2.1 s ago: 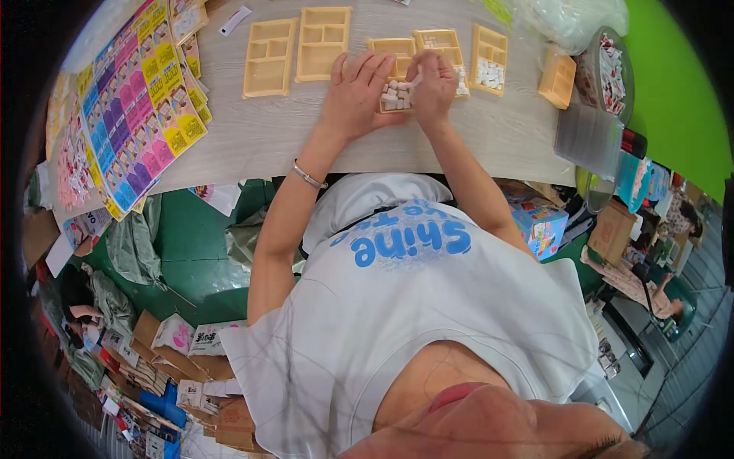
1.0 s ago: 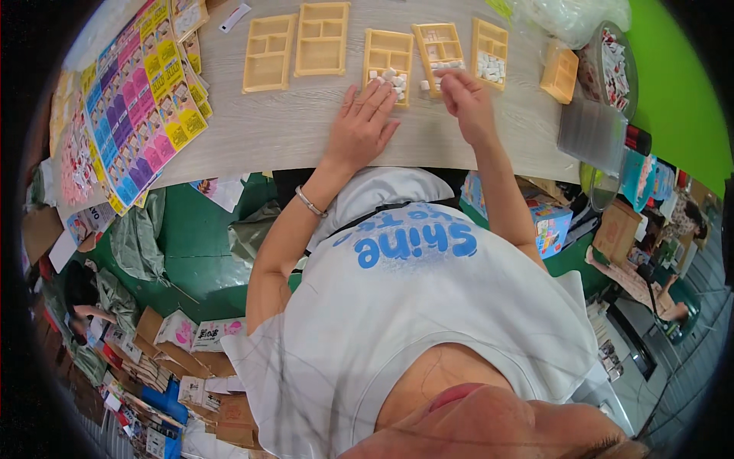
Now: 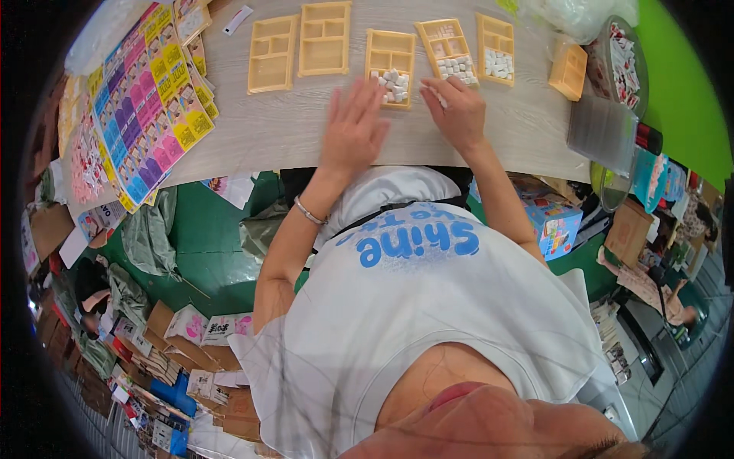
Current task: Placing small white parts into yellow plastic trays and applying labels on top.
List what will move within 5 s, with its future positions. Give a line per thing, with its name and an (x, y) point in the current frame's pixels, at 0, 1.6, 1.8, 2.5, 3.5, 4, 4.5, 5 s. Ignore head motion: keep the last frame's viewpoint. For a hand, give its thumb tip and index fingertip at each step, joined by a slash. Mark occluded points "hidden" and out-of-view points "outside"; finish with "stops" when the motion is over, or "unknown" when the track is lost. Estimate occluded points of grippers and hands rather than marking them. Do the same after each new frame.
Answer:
yellow plastic tray: (325, 39) (325, 39) (325, 39) (325, 39) (325, 39) (325, 39) (341, 33) (349, 48)
yellow plastic tray: (390, 69) (386, 68) (381, 64) (387, 74) (386, 74) (384, 69) (414, 64) (414, 64)
handful of small white parts: (391, 86) (391, 85) (386, 81) (388, 93) (391, 97) (404, 90) (418, 83) (418, 83)
left hand: (388, 124)/(381, 87) (394, 113)/(399, 80) (409, 124)/(412, 80) (370, 102)/(380, 85) (385, 100)/(388, 82) (419, 130)/(408, 75) (346, 89)/(349, 48) (368, 96)/(349, 52)
right hand: (420, 91)/(421, 79) (411, 103)/(410, 97) (456, 78)/(447, 77) (423, 81)/(413, 79) (404, 88)/(400, 80) (540, 18)/(535, 6) outside outside

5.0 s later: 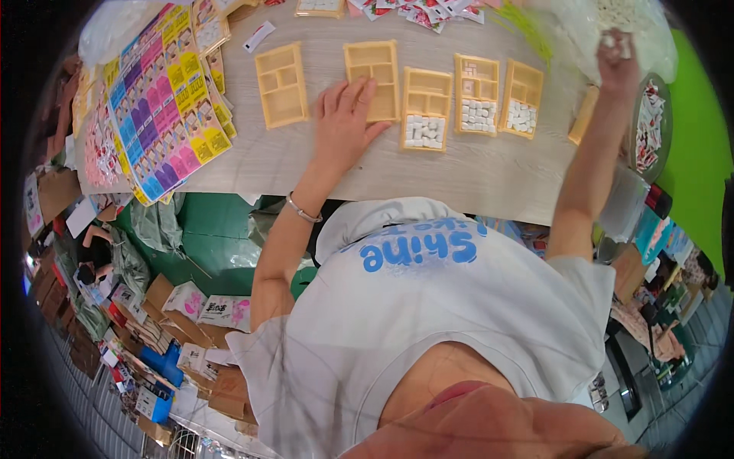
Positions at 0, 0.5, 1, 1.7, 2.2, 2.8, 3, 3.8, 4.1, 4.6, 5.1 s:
yellow plastic tray: (373, 81) (379, 93) (381, 94) (381, 92) (378, 96) (384, 92) (385, 89) stops
handful of small white parts: (617, 46) (399, 95) (388, 110) (394, 110) (382, 113) (388, 110) (385, 106) (399, 102) (381, 106) (385, 104) (388, 103)
left hand: (386, 126)/(373, 83) (397, 128)/(364, 78) (398, 131)/(372, 78) (393, 136)/(393, 107) (392, 158)/(389, 120) (394, 152)/(386, 114) (394, 152)/(388, 116) (401, 136)/(392, 93) (376, 136)/(346, 89) (367, 114)/(367, 99) (384, 118)/(379, 106)
right hand: (622, 31)/(615, 27) (396, 80)/(391, 76) (400, 94)/(398, 102) (463, 86)/(459, 99) (411, 109)/(411, 105) (399, 86)/(401, 82) (396, 107)/(401, 100) (431, 108)/(425, 104) (382, 109)/(382, 88) (390, 115)/(383, 78) (429, 114)/(420, 104)

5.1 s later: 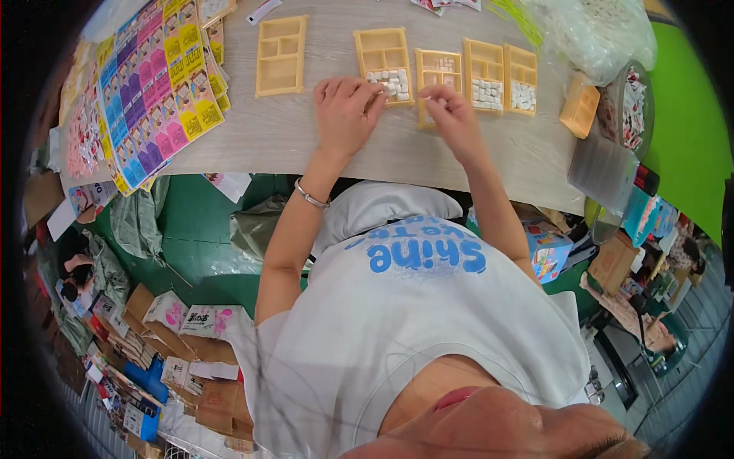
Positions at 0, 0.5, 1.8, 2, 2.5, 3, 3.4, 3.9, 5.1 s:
left hand: (384, 101)/(381, 88) (374, 107)/(376, 90) (380, 115)/(377, 74) (384, 125)/(384, 79) (386, 129)/(381, 83) (368, 101)/(374, 87) (372, 98)/(375, 81) (380, 97)/(384, 71) (392, 100)/(384, 60)
right hand: (431, 96)/(421, 87) (390, 84)/(392, 77) (394, 107)/(393, 99) (410, 93)/(412, 87) (402, 98)/(402, 96) (429, 86)/(420, 82) (412, 79)/(401, 74) (407, 79)/(406, 72) (445, 53)/(444, 45)

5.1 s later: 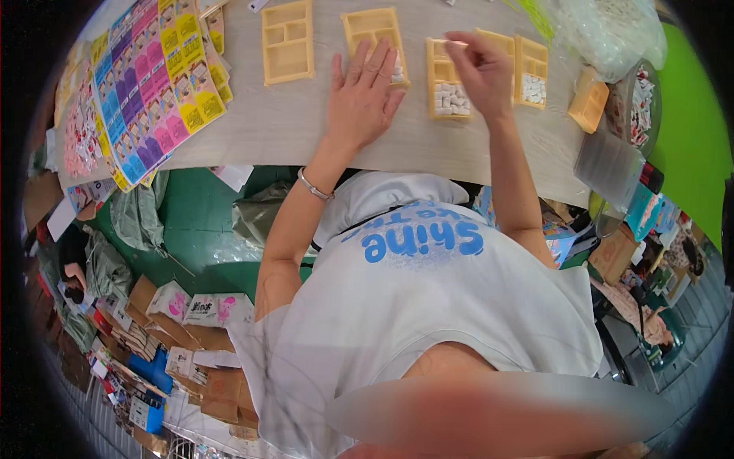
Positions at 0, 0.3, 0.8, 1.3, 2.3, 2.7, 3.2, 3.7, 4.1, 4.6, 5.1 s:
yellow plastic tray: (288, 42) (288, 42) (283, 54) (307, 79) (321, 74) (321, 74) (325, 77) (316, 78) stops
handful of small white parts: (396, 70) (388, 70) (376, 71) stops
handful of small white parts: hidden hidden hidden (596, 12) (328, 88) (328, 92) (340, 91) (325, 93) (331, 92) (336, 93) (331, 97)
left hand: (394, 91)/(386, 51) (404, 109)/(386, 58) (312, 87)/(301, 54) (331, 108)/(303, 70) (346, 105)/(318, 69) (350, 107)/(318, 69) (342, 119)/(337, 95) (326, 119)/(319, 109) (325, 112)/(318, 94) (340, 122)/(329, 91) (341, 117)/(312, 79)
right hand: (449, 43)/(448, 36) (595, 10)/(597, 9) outside (617, 4)/(617, 7) (324, 52)/(319, 50) (327, 47)/(327, 41) (382, 52)/(368, 56) (338, 93)/(329, 76) (370, 58)/(363, 52) (362, 60)/(349, 62) (339, 93)/(342, 82)

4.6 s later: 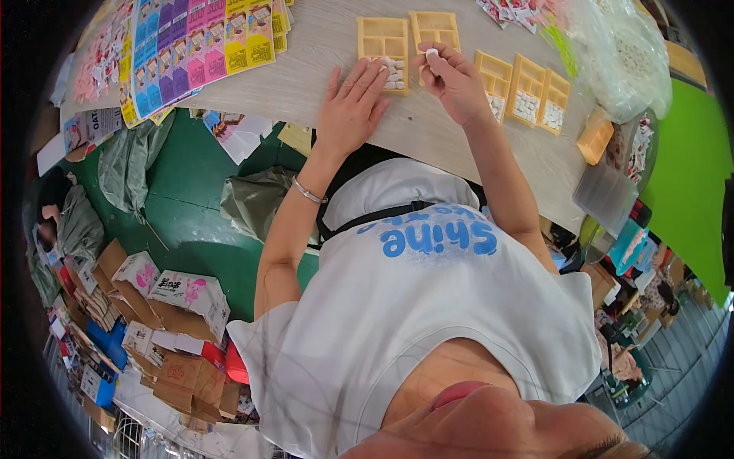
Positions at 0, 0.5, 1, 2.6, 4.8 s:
yellow plastic tray: (384, 56) (383, 54) (380, 55) (383, 41) (428, 44)
handful of small white parts: (392, 75) (390, 74) (391, 76) (391, 58) (424, 60)
left hand: (387, 103)/(388, 70) (392, 97)/(378, 53) (397, 105)/(384, 61) (370, 76)/(375, 44) (478, 112)/(489, 62)
right hand: (431, 51)/(417, 49) (398, 74)/(402, 65) (399, 75)/(404, 71) (395, 80)/(391, 71) (565, 101)/(574, 97)

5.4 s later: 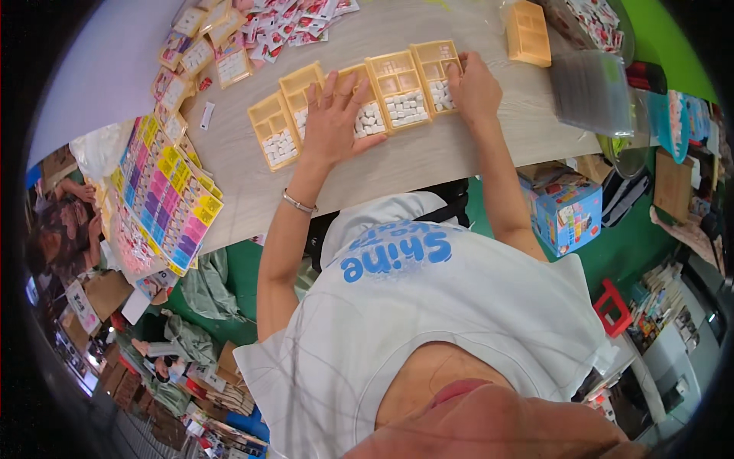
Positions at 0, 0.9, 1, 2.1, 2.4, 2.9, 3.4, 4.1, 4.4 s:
left hand: (385, 136)/(367, 81) (425, 110)/(402, 61) (419, 110)/(392, 60) (338, 90)/(323, 72) (368, 9)/(362, 6) (371, 4)/outside (346, 80)/(342, 77) (260, 119)/(259, 115) (274, 134)/(264, 112)
right hand: (455, 63)/(463, 59) (465, 67)/(473, 62) (471, 65)/(481, 59) outside (443, 29)/(446, 27) (437, 4)/(445, 5) (452, 1)/outside (425, 25)/(427, 24) (417, 19)/(422, 21)

